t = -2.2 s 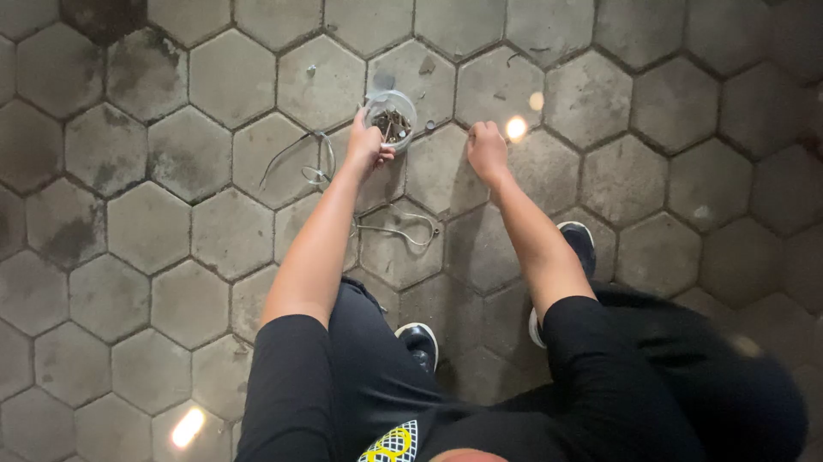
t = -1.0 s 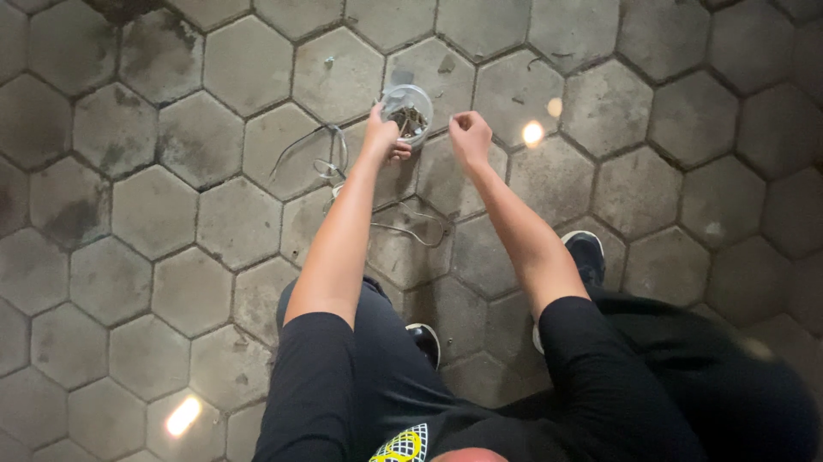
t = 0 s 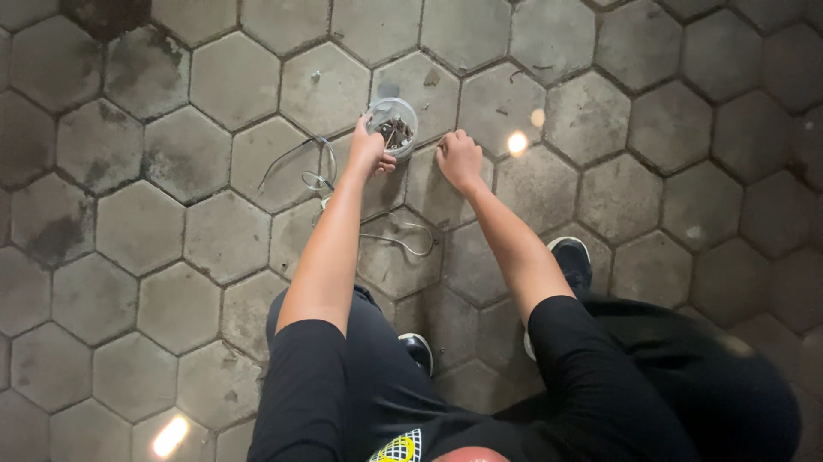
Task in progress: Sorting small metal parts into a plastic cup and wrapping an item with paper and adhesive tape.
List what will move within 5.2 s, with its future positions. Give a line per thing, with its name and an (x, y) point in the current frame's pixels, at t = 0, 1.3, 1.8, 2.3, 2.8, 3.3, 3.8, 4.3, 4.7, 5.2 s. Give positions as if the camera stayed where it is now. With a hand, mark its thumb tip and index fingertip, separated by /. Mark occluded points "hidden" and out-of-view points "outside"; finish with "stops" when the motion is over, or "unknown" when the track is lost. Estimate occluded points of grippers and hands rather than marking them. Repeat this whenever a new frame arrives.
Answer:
clear plastic cup of metal parts: (391, 126) (433, 116) (454, 105) (454, 103) (458, 102) (461, 101) (431, 117) (337, 113) (338, 117) (347, 113)
flat grey metal plate: (388, 90) (388, 90) (388, 90) (388, 90) (388, 90) (388, 90) (388, 90) (388, 90) (368, 102) (350, 97)
left hand: (376, 143)/(369, 113) (415, 126)/(415, 100) (436, 114)/(431, 87) (437, 111)/(437, 84) (439, 109)/(440, 82) (442, 110)/(442, 84) (412, 130)/(408, 99) (325, 131)/(308, 106) (327, 132)/(310, 112) (337, 130)/(316, 105)
right hand: (437, 146)/(441, 143) (504, 114)/(508, 109) (531, 87)/(535, 82) (524, 80)/(524, 77) (544, 78)/(543, 68) (528, 56)/(533, 49) (487, 82)/(484, 74) (393, 122)/(389, 109) (373, 142)/(365, 124) (380, 129)/(368, 104)

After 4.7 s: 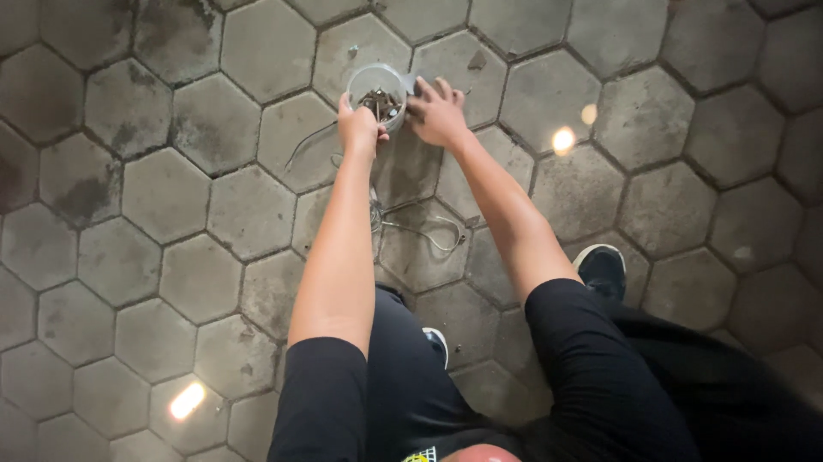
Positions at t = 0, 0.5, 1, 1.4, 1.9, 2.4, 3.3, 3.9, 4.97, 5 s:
clear plastic cup of metal parts: (377, 98) (387, 95) (345, 101) (334, 103) (409, 88) (410, 75) stops
flat grey metal plate: (410, 85) (400, 81) (365, 99) (356, 98) (425, 88) (422, 80) (412, 80) (412, 79) stops
left hand: (364, 114)/(348, 90) (375, 112)/(355, 84) (334, 127)/(312, 97) (322, 129)/(301, 100) (391, 110)/(380, 79) (397, 98)/(379, 69) (388, 98)/(377, 69) (389, 97)/(376, 71) (396, 99)/(381, 71) (397, 98)/(381, 71)
right hand: (411, 127)/(405, 107) (426, 119)/(416, 91) (401, 118)/(393, 98) (417, 115)/(412, 107) (476, 75)/(473, 62) (486, 80)/(473, 49) (494, 61)/(500, 49) (486, 66)/(495, 62) (478, 65)/(483, 64) (477, 59)/(481, 61)

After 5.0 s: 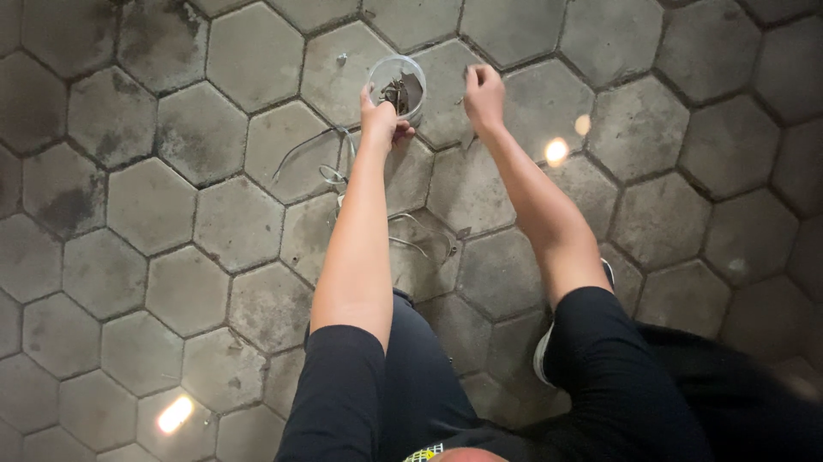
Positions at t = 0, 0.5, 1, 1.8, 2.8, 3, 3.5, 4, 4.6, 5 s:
clear plastic cup of metal parts: (396, 87) (398, 86) (381, 99) (317, 120) (355, 107) (360, 114) (345, 123) stops
white electrical socket with grey cord: (341, 198) (341, 198) (341, 198) (341, 198) (455, 42) (467, 60) (416, 106) (459, 77) (489, 26) (432, 83)
flat grey metal plate: (410, 90) (413, 87) (396, 100) (333, 117) (368, 109) (374, 113) hidden hidden hidden hidden
left hand: (387, 112)/(371, 83) (390, 112)/(375, 84) (372, 123)/(351, 95) (309, 149)/(287, 116) (343, 135)/(325, 102) (347, 135)/(332, 104) (378, 72)/(381, 41) (460, 113)/(447, 72) (448, 90)/(452, 96) (426, 102)/(410, 102)
right hand: (469, 72)/(473, 74) (463, 133)/(467, 109) (465, 141)/(470, 134) (365, 107)/(360, 105) (445, 61)/(463, 17) (454, 60)/(475, 26) (428, 104)/(421, 76) (461, 85)/(460, 55) (501, 44)/(498, 26) (445, 95)/(437, 63)

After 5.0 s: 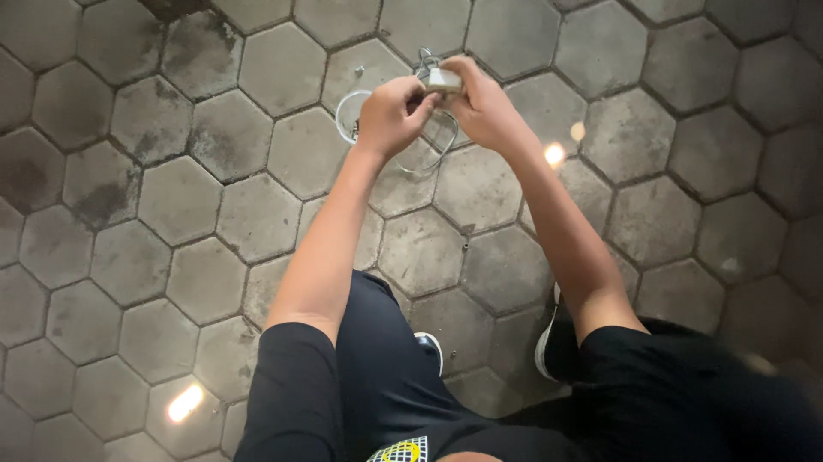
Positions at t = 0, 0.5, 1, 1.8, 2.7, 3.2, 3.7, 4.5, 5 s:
white electrical socket with grey cord: (442, 81) (447, 78) (440, 80) (439, 124) (439, 107) (444, 126) (445, 61) (443, 84) (417, 117)
left hand: (436, 99)/(422, 99) (420, 73)/(435, 78) (434, 127)/(429, 120) (438, 96)/(427, 94) (421, 73)/(426, 95) (425, 114)/(413, 115) (418, 99)/(409, 111) (418, 106)/(413, 107) (389, 78)/(390, 95)
right hand: (453, 92)/(447, 64) (454, 88)/(440, 66) (433, 96)/(451, 64) (451, 97)/(435, 94) (455, 92)/(441, 76) (432, 135)/(431, 108) (445, 68)/(465, 40) (442, 83)/(457, 53) (433, 105)/(422, 83)

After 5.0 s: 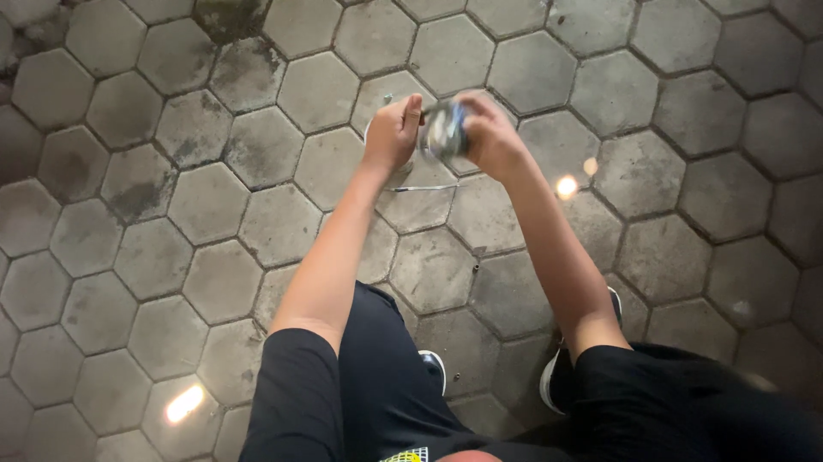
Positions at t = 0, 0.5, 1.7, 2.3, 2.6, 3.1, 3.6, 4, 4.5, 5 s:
clear plastic cup of metal parts: (387, 139) (387, 139) (387, 139) (375, 142) (391, 146) (391, 138) (396, 136) (398, 134) (399, 130) (428, 92)
white electrical socket with grey cord: (446, 130) (449, 144) (437, 134) (380, 120) (388, 130) (387, 126) (393, 130) (397, 133) (399, 127) (430, 90)
left hand: (420, 99)/(419, 116) (428, 107)/(413, 123) (417, 97)/(430, 114) (345, 125)/(385, 132) (375, 143)/(369, 149) (379, 145)/(370, 124) (389, 127)/(388, 119) (385, 132)/(379, 116) (384, 126)/(382, 116) (411, 92)/(405, 85)
right hand: (459, 124)/(450, 106) (454, 146)/(448, 126) (455, 131)/(443, 113) (392, 132)/(401, 108) (403, 141)/(404, 117) (402, 143)/(402, 122) (398, 140)/(396, 113) (404, 164)/(400, 132) (418, 179)/(394, 132) (452, 111)/(432, 44)

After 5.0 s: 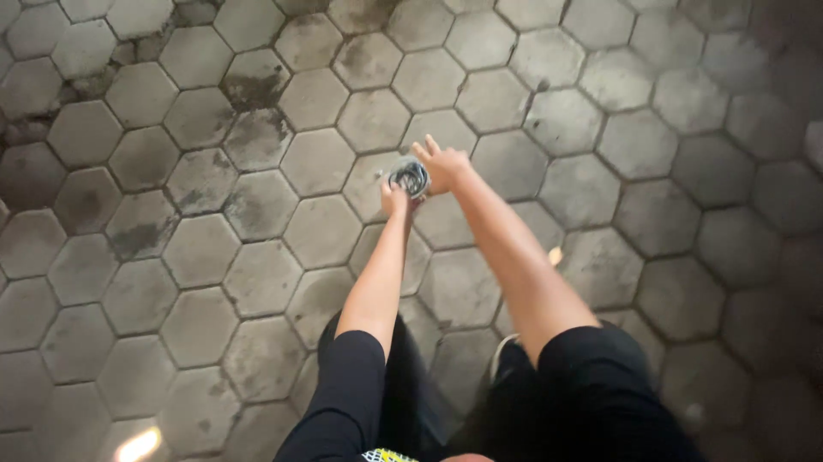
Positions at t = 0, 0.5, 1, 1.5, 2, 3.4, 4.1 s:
clear plastic cup of metal parts: (408, 180) (415, 186) (382, 161) (374, 152) (382, 152) (353, 214) (307, 271)
white electrical socket with grey cord: (410, 178) (414, 186) (382, 160) (375, 151) (383, 152) (353, 214) (306, 271)
small silver screw: (378, 173) (378, 173) (385, 151) (392, 127) (401, 99) hidden hidden
left hand: (393, 179)/(389, 171) (412, 189)/(410, 183) (368, 168)/(362, 159) (363, 157)/(354, 148) (371, 158)/(362, 148) (353, 229)/(330, 219) (316, 278)/(311, 280)
right hand: (424, 200)/(412, 145) (431, 190)/(423, 156) (426, 156)/(428, 141) (408, 163)/(404, 155) (401, 109)/(402, 108) (358, 200)/(360, 198) (300, 252)/(300, 250)

